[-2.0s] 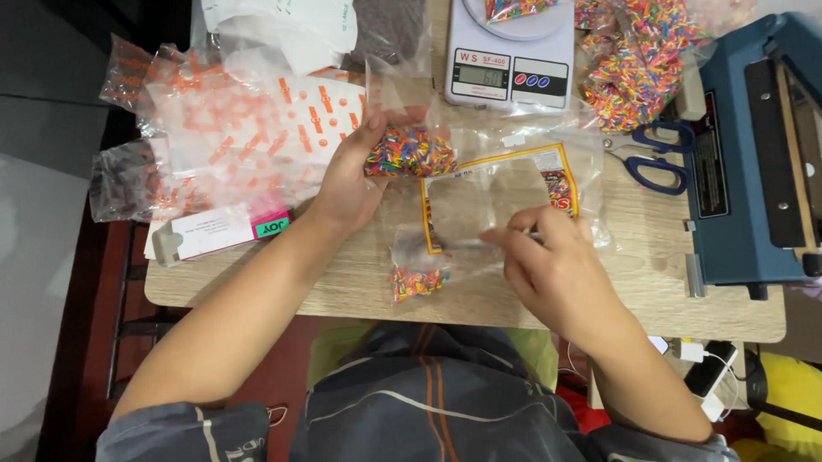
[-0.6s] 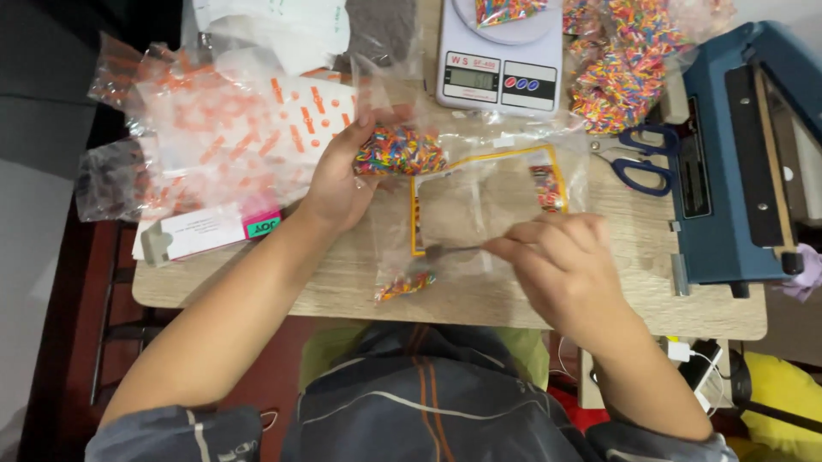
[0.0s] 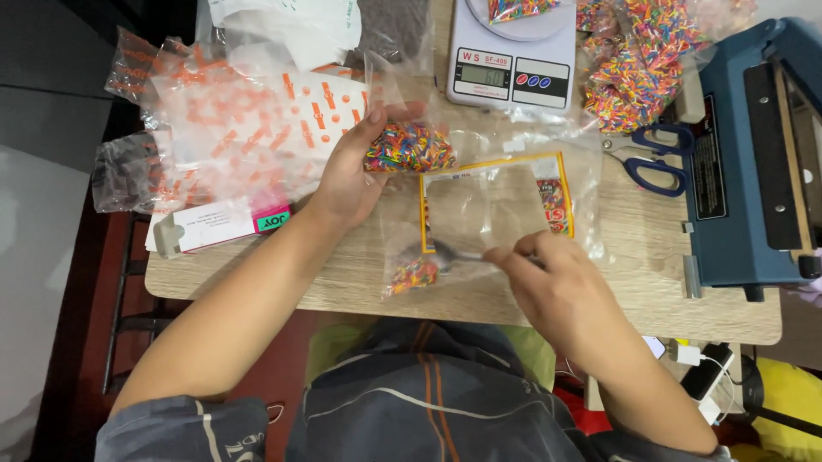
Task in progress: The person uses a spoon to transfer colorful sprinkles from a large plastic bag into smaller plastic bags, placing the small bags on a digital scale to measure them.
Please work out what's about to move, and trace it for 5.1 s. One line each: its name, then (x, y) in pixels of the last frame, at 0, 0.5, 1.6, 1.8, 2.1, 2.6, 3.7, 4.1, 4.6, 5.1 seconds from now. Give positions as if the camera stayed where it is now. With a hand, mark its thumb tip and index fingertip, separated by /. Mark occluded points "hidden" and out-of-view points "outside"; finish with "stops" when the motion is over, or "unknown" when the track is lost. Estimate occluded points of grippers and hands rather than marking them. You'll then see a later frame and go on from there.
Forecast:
metal spoon: (478, 257) (467, 269) (612, 188) (597, 145) (564, 120) (569, 133) (518, 267) (482, 230) (464, 270) (468, 266)
small clear bag of sprinkles: (408, 145) (410, 146) (441, 164) (443, 166) (443, 169) (436, 168) (432, 160) (428, 160) stops
left hand: (377, 108)/(417, 112) (376, 109)/(413, 113) (426, 149)/(460, 133) (427, 151)/(457, 134) (428, 152)/(454, 140) (424, 150)/(452, 138) (418, 140)/(452, 135) (415, 138)/(451, 133) (413, 132)/(448, 131) (409, 131)/(446, 130)
right hand: (510, 267)/(494, 258) (507, 274)/(487, 269) (688, 204)/(655, 177) (677, 164)/(637, 139) (634, 150)/(599, 116) (614, 138)/(648, 203) (554, 273)/(539, 252) (518, 236)/(502, 221) (499, 271)/(479, 258) (510, 268)/(495, 261)

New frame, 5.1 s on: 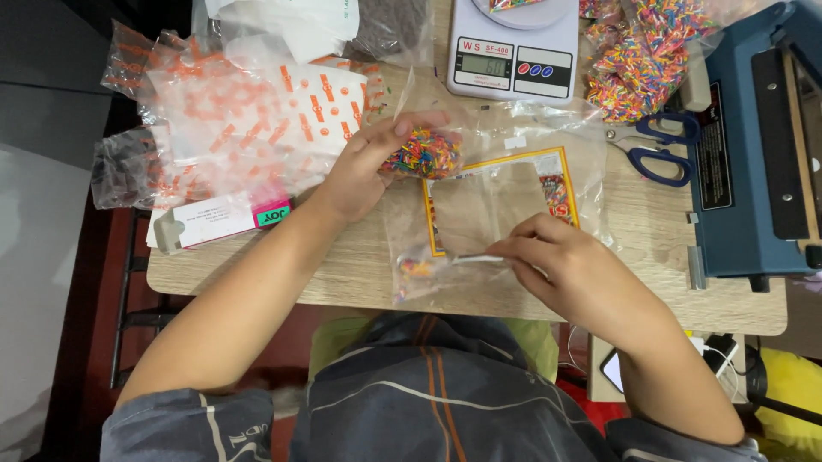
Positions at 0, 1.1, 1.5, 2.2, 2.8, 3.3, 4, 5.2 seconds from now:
metal spoon: (469, 259) (620, 148) (550, 124) (536, 204) (482, 204) (501, 198) (480, 263) (454, 264)
left hand: (407, 123)/(445, 121) (421, 136)/(455, 125) (420, 140)/(442, 125) (402, 120)/(438, 107) (402, 114)/(438, 106) (401, 116)/(438, 109) (403, 117)/(440, 111) (397, 111)/(434, 105)
right hand: (511, 261)/(496, 254) (695, 164)/(667, 144) (601, 134)/(599, 118) (569, 216)/(556, 191) (530, 220)/(500, 196) (548, 226)/(517, 198) (535, 268)/(507, 250) (480, 261)/(474, 256)

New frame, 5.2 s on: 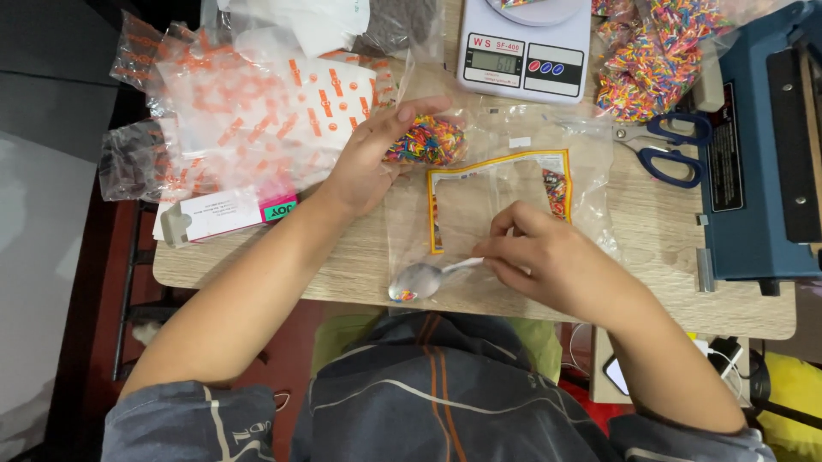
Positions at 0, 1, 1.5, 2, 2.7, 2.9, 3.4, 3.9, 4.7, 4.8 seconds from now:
metal spoon: (462, 264) (624, 179) (579, 107) (666, 171) (565, 199) (563, 200) (545, 228) (556, 193) (706, 59) (707, 95)
large clear bag with yellow-bordered label: (498, 208) (498, 208) (498, 208) (498, 208) (498, 208) (498, 208) (498, 208) (498, 208) (534, 210) (565, 216)
small clear bag of sprinkles: (426, 139) (436, 142) (444, 145) (437, 138) (410, 115) (406, 116) (409, 120) (396, 107) stops
left hand: (409, 109)/(445, 104) (423, 122)/(455, 105) (431, 130)/(458, 107) (423, 120)/(455, 99) (386, 91)/(416, 71) (385, 91)/(416, 70) (385, 96)/(421, 78) (370, 85)/(402, 71) (370, 82)/(402, 61) (368, 83)/(402, 58)
right hand: (488, 261)/(482, 257) (684, 186)/(664, 163) (630, 101)/(650, 112) (714, 189)/(698, 162) (610, 257)/(586, 204) (606, 260)/(585, 204) (604, 292)/(580, 231) (607, 273)/(579, 214) (621, 122)/(660, 116) (655, 120)/(705, 109)

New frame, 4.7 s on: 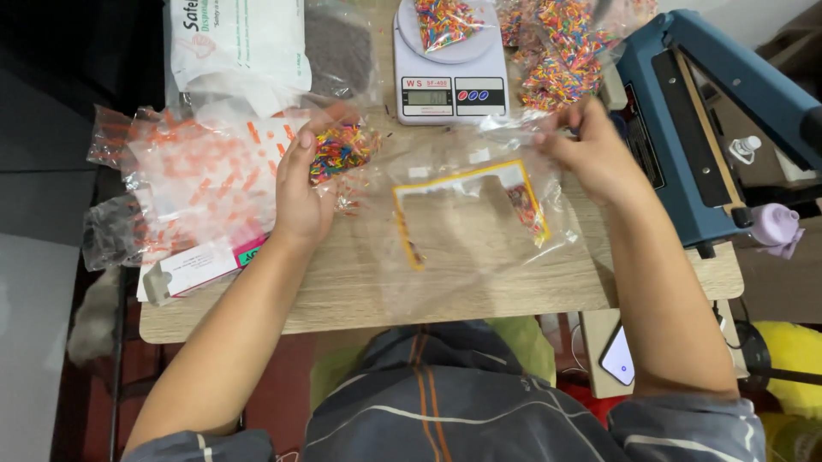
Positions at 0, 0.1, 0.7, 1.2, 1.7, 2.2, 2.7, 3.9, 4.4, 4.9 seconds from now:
metal spoon: (593, 71) (599, 99) (676, 94) (755, 89) (704, 167) (509, 212) (491, 208) (462, 212) (448, 224) (524, 199)
large clear bag with yellow-bordered label: (473, 218) (495, 218) (573, 173) (536, 177) (509, 162) (492, 157) (484, 152) (484, 158) (485, 163) (496, 156)
small clear bag of sprinkles: (342, 146) (339, 150) (346, 152) (392, 191) (386, 183) (381, 179) (377, 177) (388, 179) (390, 182) (384, 176)
left hand: (309, 134)/(336, 112) (307, 135)/(336, 110) (308, 134)/(346, 117) (378, 160)/(393, 188) (386, 149)/(404, 162) (381, 143)/(396, 159) (371, 138)/(389, 157) (379, 143)/(396, 150) stops
right hand: (540, 132)/(572, 121) (564, 126)/(601, 110) (727, 110)/(773, 111) (656, 116)/(700, 119) (740, 178)/(715, 186) (557, 207)/(538, 196) (532, 202)/(517, 196) (497, 203)/(482, 200) (482, 206)/(469, 214) (570, 189)/(547, 185)

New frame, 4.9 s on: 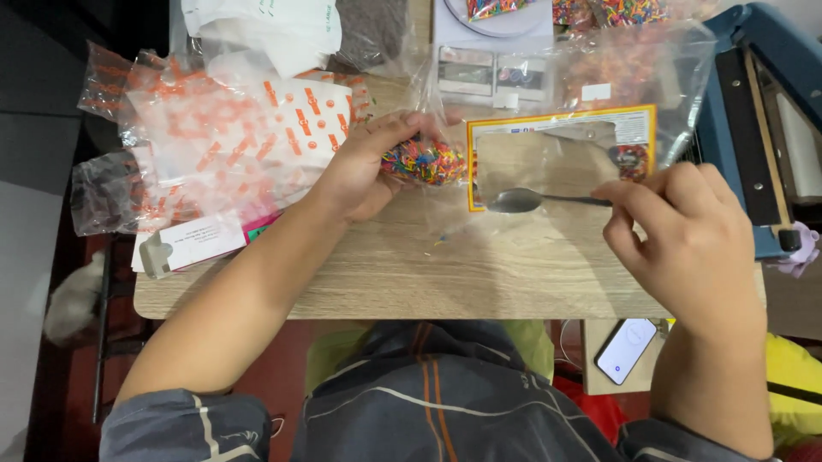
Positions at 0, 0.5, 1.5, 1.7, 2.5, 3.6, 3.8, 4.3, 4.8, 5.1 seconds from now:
metal spoon: (572, 199) (504, 214) (537, 232) (569, 225) (667, 156) (709, 195) (652, 174) (607, 210) (684, 195) (553, 240)
large clear bag with yellow-bordered label: (559, 151) (548, 157) (591, 198) (581, 196) (561, 215) (494, 162) (476, 158) (523, 218) stops
small clear bag of sprinkles: (423, 159) (434, 165) (467, 184) (456, 185) (446, 212) (417, 179) (401, 183) (358, 222) (372, 122) (434, 109)
left hand: (420, 119)/(436, 137) (427, 126)/(446, 133) (483, 145)/(495, 151) (470, 147)/(479, 154) (448, 186)/(466, 180) (405, 167)/(426, 156) (380, 174)/(394, 158) (344, 205)/(378, 208) (321, 73)/(320, 58) (409, 69)/(415, 91)
right hand: (625, 194)/(602, 187) (549, 206)/(523, 198) (611, 232)/(573, 227) (634, 231)/(602, 224) (765, 152)/(727, 148) (769, 223)/(752, 202) (678, 200)/(676, 177) (609, 238)/(621, 219) (724, 232)/(725, 223) (607, 266)/(598, 238)

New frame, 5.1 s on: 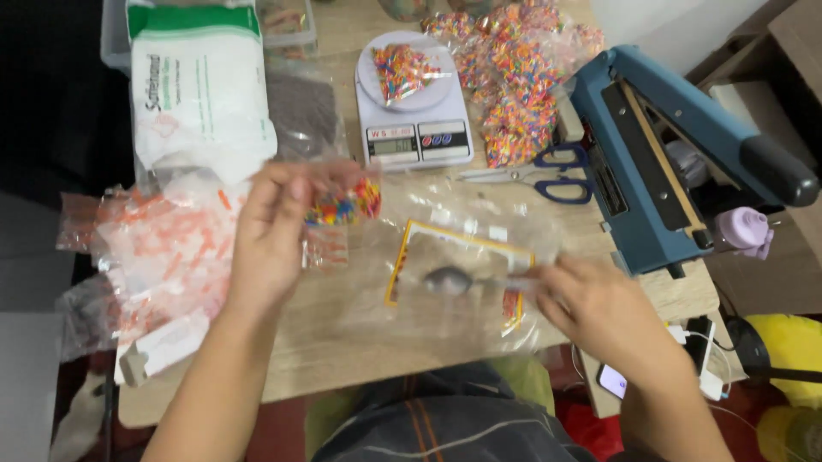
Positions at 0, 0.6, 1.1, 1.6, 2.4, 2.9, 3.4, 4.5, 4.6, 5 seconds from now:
small clear bag of sprinkles: (342, 201) (339, 186) (333, 125) (394, 58) (416, 73) (416, 72) (416, 72) (416, 57) (415, 45) (385, 74)
small clear bag of sprinkles: (405, 72) (405, 72) (508, 96) (530, 160) (537, 159) (542, 154) (542, 155) (563, 150) (564, 150) (546, 170)
left hand: (300, 185)/(316, 195) (293, 165)/(326, 159) (306, 78)/(316, 68) (370, 12)/(371, 9) (390, 33)/(399, 34) (379, 33)/(373, 2) (362, 29)/(356, 2) (392, 11)/(387, 18) outside/(397, 3) outside
right hand: (538, 299)/(525, 275) (442, 43)/(460, 58) (532, 55)/(536, 53) (569, 136)/(580, 138) (566, 130)/(584, 134) (575, 123)/(571, 122) (577, 125)/(569, 123) (597, 117)/(592, 113) (596, 116)/(589, 109) (585, 148)/(576, 147)

